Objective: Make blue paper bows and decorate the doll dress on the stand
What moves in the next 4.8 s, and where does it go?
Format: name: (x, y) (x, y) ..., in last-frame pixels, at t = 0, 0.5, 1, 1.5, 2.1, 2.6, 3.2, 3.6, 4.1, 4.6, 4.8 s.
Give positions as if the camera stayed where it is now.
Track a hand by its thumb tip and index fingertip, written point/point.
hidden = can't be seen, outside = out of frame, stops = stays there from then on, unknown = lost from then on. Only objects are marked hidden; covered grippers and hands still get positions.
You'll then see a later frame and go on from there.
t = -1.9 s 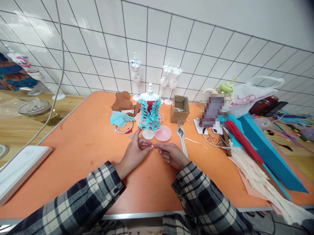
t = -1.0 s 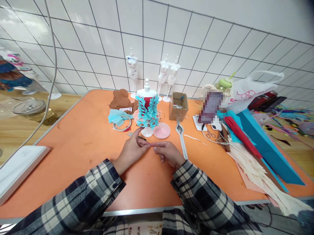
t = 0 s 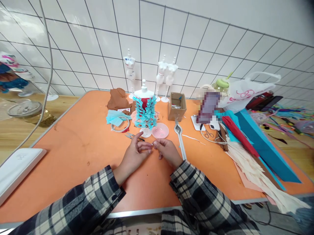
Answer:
tiny white tape backing scrap: (152, 146) hidden hidden hidden hidden hidden (149, 147) (153, 152) (158, 159) stops
left hand: (152, 150)/(144, 134) (149, 147)/(146, 131) (149, 145)/(145, 131) (146, 144)/(144, 130) (144, 144)/(145, 131) (147, 147)/(146, 132) (148, 148)/(146, 132) (143, 153)/(150, 139) (146, 148)/(147, 135) (148, 149)/(148, 134) (149, 148)/(148, 133)
right hand: (154, 143)/(153, 145) (151, 147)/(151, 147) (153, 146)/(150, 144) (150, 149)/(147, 144) (150, 150)/(145, 142) (152, 148)/(150, 146) (154, 145)/(155, 146) (164, 138)/(164, 129) (160, 133)/(157, 129) (160, 130)/(158, 124) (162, 130)/(159, 124)

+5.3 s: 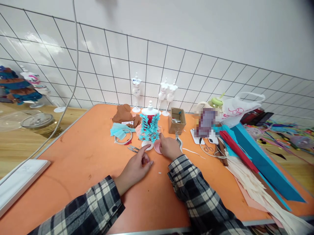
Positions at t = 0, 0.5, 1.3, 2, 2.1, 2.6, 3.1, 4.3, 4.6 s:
left hand: (151, 161)/(151, 146) (154, 158)/(150, 146) (151, 155)/(145, 143) (150, 154)/(145, 144) (150, 154)/(145, 143) (154, 156)/(147, 144) (153, 156)/(146, 144) (151, 156)/(149, 145) (150, 156)/(149, 149)
right hand: (161, 143)/(160, 138) (160, 152)/(166, 144) (155, 159)/(158, 153) (164, 149)/(164, 141) (160, 154)/(159, 150) (154, 158)/(153, 158) stops

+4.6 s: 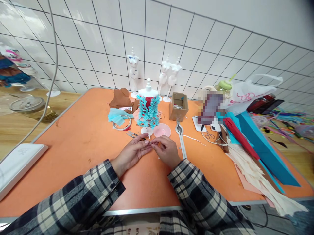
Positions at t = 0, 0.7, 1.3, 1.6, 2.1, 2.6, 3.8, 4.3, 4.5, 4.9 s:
left hand: (148, 142)/(148, 135) (147, 142)/(147, 136) (147, 143)/(145, 137) (148, 141)/(143, 130) (150, 143)/(146, 131) (150, 143)/(147, 133) (151, 144)/(149, 135) (149, 142)/(145, 133) (148, 141)/(144, 133) (151, 142)/(140, 127)

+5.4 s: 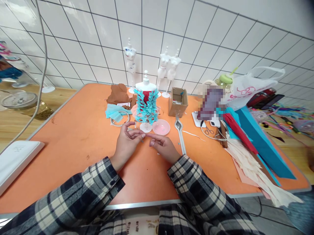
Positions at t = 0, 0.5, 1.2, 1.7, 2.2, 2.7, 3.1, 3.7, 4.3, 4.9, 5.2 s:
short white tape strip: hidden (137, 128) (142, 132) (142, 131) (143, 133) hidden hidden hidden hidden hidden hidden
left hand: (146, 134)/(135, 125) (146, 134)/(136, 127) (146, 136)/(142, 129) (146, 137)/(142, 129) (150, 140)/(143, 132) (145, 136)/(138, 123) (143, 125)/(121, 110) (144, 121)/(128, 105) (144, 121)/(135, 105) (145, 121)/(133, 105) (141, 120)/(123, 106)
right hand: (150, 143)/(145, 134) (151, 144)/(147, 132) (154, 140)/(147, 135) (154, 139)/(150, 135) (152, 140)/(151, 140) (154, 133)/(153, 133) (159, 96)/(158, 98) (154, 96)/(153, 97) (153, 98)/(152, 98) (168, 118)/(168, 113) (160, 133)/(159, 129)

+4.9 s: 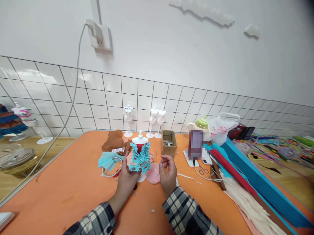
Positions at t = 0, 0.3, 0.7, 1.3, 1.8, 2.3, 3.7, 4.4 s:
short white tape strip: hidden hidden hidden (143, 182) (149, 184) (146, 193) (139, 178) (131, 175)
left hand: (141, 168)/(130, 152) (136, 168)/(121, 154) (124, 173)/(112, 166) (135, 187)/(142, 179) (144, 200)/(148, 183) (138, 190)/(137, 187) (141, 187)/(141, 177) (142, 190)/(133, 173)
right hand: (162, 164)/(162, 158) (156, 181)/(155, 176) (156, 186)/(156, 186) (155, 188)/(152, 185) (152, 186)/(152, 187) (151, 196)/(151, 197) (152, 189)/(147, 183) (151, 196)/(140, 190)

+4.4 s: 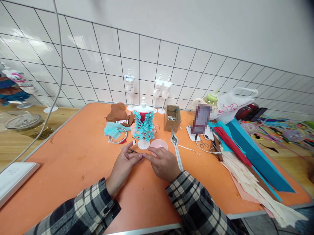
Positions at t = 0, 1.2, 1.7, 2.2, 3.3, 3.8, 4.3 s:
tiny white tape backing scrap: (155, 171) (155, 171) (155, 171) (155, 170) (166, 157) hidden hidden
left hand: (144, 154)/(135, 142) (146, 155)/(136, 142) (143, 153)/(136, 142) (139, 151)/(134, 140) (144, 154)/(139, 143) (146, 157)/(143, 144) (148, 159)/(145, 145)
right hand: (152, 160)/(143, 155) (153, 158)/(154, 144) (157, 163)/(157, 153) (158, 172)/(152, 162) (169, 158)/(169, 149) (173, 113)/(176, 101) (173, 115)/(175, 103)

